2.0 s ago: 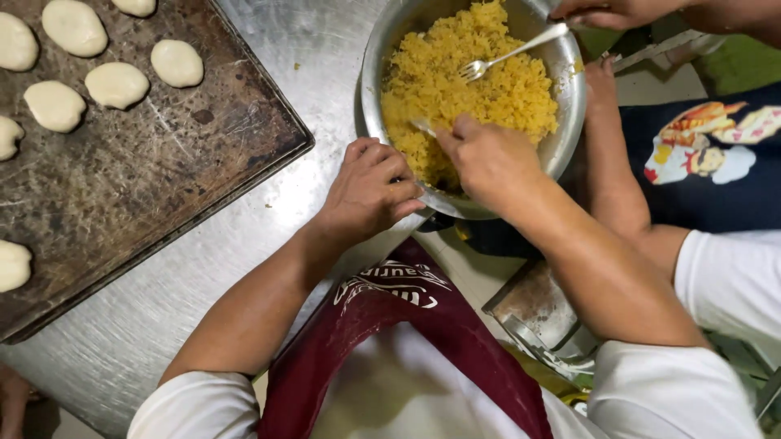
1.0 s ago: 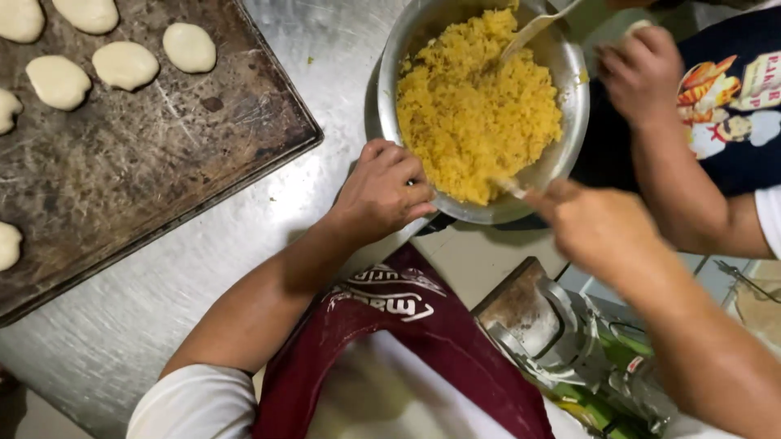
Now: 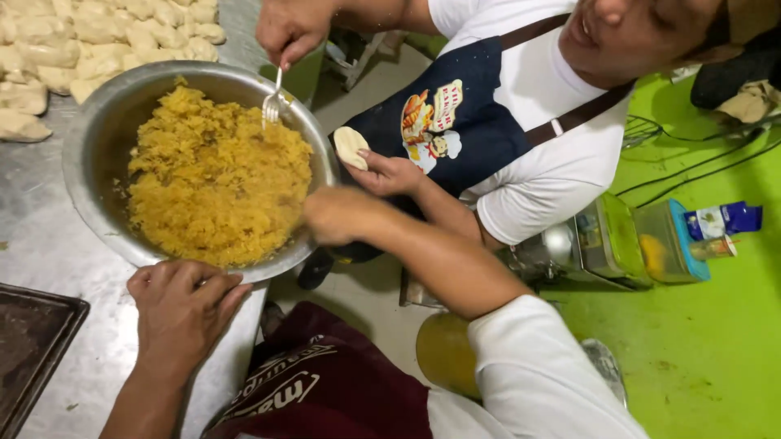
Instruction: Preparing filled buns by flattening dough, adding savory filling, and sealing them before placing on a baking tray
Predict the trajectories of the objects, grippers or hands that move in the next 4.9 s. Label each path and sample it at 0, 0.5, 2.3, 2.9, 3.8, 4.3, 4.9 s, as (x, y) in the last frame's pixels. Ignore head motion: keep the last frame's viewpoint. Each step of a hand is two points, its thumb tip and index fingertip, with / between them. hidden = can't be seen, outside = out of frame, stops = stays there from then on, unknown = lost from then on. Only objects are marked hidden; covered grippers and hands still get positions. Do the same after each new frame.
metal fork: (293, 205) (279, 230) (262, 264) stops
teardrop-shaped dough piece: hidden hidden hidden hidden outside (147, 360) (147, 360)
left hand: (250, 284)/(235, 285) (255, 280)/(249, 275) unknown
right hand: (327, 225)/(329, 227) (302, 251)/(310, 255) (364, 312)/(359, 298) (373, 266)/(368, 258) (156, 96)/(132, 83) (55, 9)/outside outside

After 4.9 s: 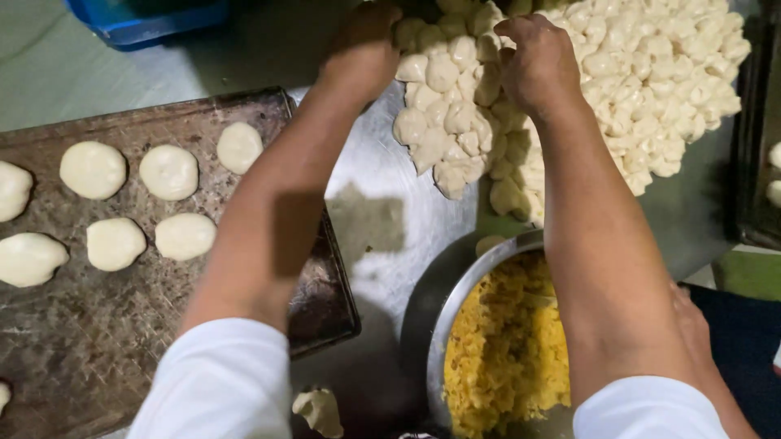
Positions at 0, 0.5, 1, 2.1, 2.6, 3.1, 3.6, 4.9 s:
round dough piece: hidden hidden (742, 64) hidden hidden outside outside outside
ragged dough piece: hidden hidden hidden hidden hidden outside (248, 434) (248, 434)
oblong dough piece: hidden hidden (493, 56) hidden (457, 40) outside outside outside
left hand: (392, 46)/(404, 27) (448, 56)/(467, 39) (477, 61)/(459, 57) unknown
right hand: (504, 59)/(495, 30) (492, 43)/(476, 40) (764, 91)/(753, 53) (584, 277)/(565, 258) (760, 391)/(738, 353) outside outside outside

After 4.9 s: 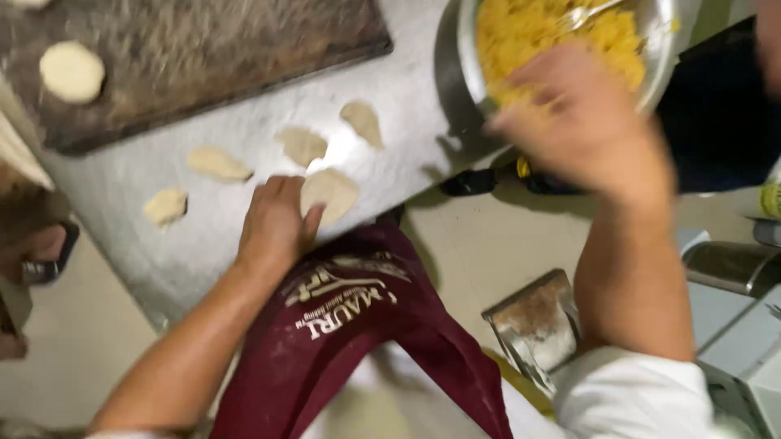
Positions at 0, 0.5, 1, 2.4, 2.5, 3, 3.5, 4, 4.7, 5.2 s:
metal fork: hidden hidden (552, 102) (579, 78) (566, 98) (582, 129) stops
round dough piece: (328, 194) (339, 190) (326, 182) (558, 28) (547, 41) (449, 117) (376, 150) (369, 190) (356, 197) (354, 197)
left hand: (318, 209)/(306, 190) (342, 206)/(313, 187) (322, 196)/(314, 178) (546, 1)/(544, 16) (541, 15)/(535, 24) (449, 116)/(441, 91) (373, 144)/(369, 121) (373, 195)/(358, 179) (360, 209)/(352, 197) (358, 192)/(334, 168)
right hand: (494, 127)/(503, 103) (587, 109)/(585, 127) (602, 137)/(595, 141) (644, 98)/(630, 91) (633, 120)/(619, 109) (488, 107)/(480, 102) (393, 143)/(393, 123) (380, 185)/(374, 179) (371, 196)/(363, 195) (363, 193)/(333, 155)

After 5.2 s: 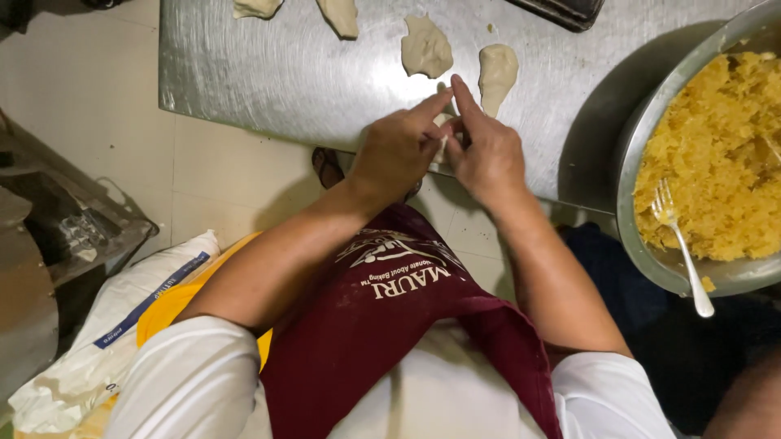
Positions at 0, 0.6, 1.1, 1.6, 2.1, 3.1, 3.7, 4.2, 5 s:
metal fork: (682, 245) (682, 245) (682, 245) (682, 245) (682, 245) (671, 217) (632, 205) (699, 225) (680, 250)
round dough piece: (442, 134) (426, 131) outside outside stops
ragged dough piece: (426, 48) (426, 48) (426, 48) (416, 39) (400, 77) (432, 121) (437, 2) (702, 170) (575, 154)
left hand: (450, 133)/(449, 92) (283, 50)/outside outside (218, 4)/outside (410, 143)/(427, 104) (420, 130)/(424, 116) (446, 6)/outside (749, 128)/(714, 143) (589, 143)/(598, 125)
right hand: (449, 139)/(458, 78) (412, 75)/(401, 71) outside (405, 55)/(404, 37) (431, 49)/(427, 25) (718, 263)/(705, 257) (656, 242)/(656, 233) (716, 260)/(731, 251) (635, 154)/(636, 136)

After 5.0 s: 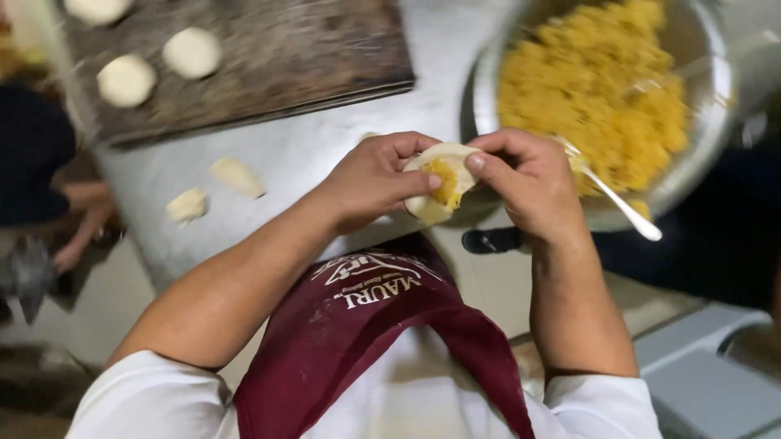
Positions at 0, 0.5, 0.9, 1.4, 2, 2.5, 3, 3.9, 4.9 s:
metal fork: (610, 193) (610, 193) (610, 193) (610, 193) (610, 193) (610, 193) (610, 193) (610, 193) (570, 146)
ragged dough piece: (441, 182) (310, 201) (328, 203) (333, 205) (282, 212) (327, 212) (250, 37) stops
oblong dough piece: (237, 177) (237, 177) (237, 177) (237, 177) (237, 177) (237, 177) (237, 177) (318, 196) (337, 202)
left hand: (436, 175)/(444, 153) (306, 220)/(304, 178) (327, 206)/(323, 207) (331, 210)/(323, 207) (239, 251)/(227, 207) (154, 227)/(153, 210) (97, 208)/(98, 185) (347, 241)/(333, 208) (333, 210)/(334, 195)
right hand: (475, 162)/(470, 148) (332, 205)/(332, 187) (339, 213)/(325, 198) (347, 198)/(331, 180) (259, 194)/(250, 189) (309, 213)/(316, 197) (212, 122)/(194, 108) (293, 164)/(283, 159) (593, 186)/(596, 182)

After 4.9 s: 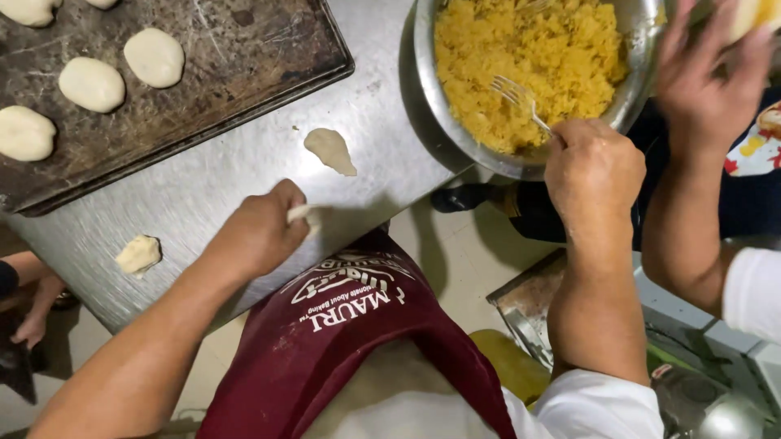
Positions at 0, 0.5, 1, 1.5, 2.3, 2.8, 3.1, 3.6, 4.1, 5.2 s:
metal fork: (522, 104) (490, 120) (525, 82) (532, 96) (538, 121) stops
oblong dough piece: (304, 216) (245, 202) (430, 92) (482, 49) (300, 144) (269, 200) (262, 203) (239, 214) (243, 213) (161, 74)
small dough piece: (139, 254) (139, 254) (139, 254) (139, 254) (139, 254) (139, 254) (139, 254) (139, 254) (139, 254) (247, 219)
left hand: (302, 227)/(299, 211) (250, 197)/(252, 184) (418, 65)/(427, 72) (478, 16)/(481, 31) (305, 182)/(276, 103) (275, 204)/(270, 199) (270, 204)/(246, 174) (209, 220)/(164, 181) outside (244, 271)/(223, 238)
right hand: (553, 140)/(555, 135) (511, 143)/(507, 136) (567, 111)/(565, 96) (576, 142)/(572, 128) (314, 162)/(298, 146) (282, 206)/(259, 188) (278, 192)/(240, 158) (213, 179)/(197, 167) (269, 213)/(261, 191) (217, 220)/(192, 156)

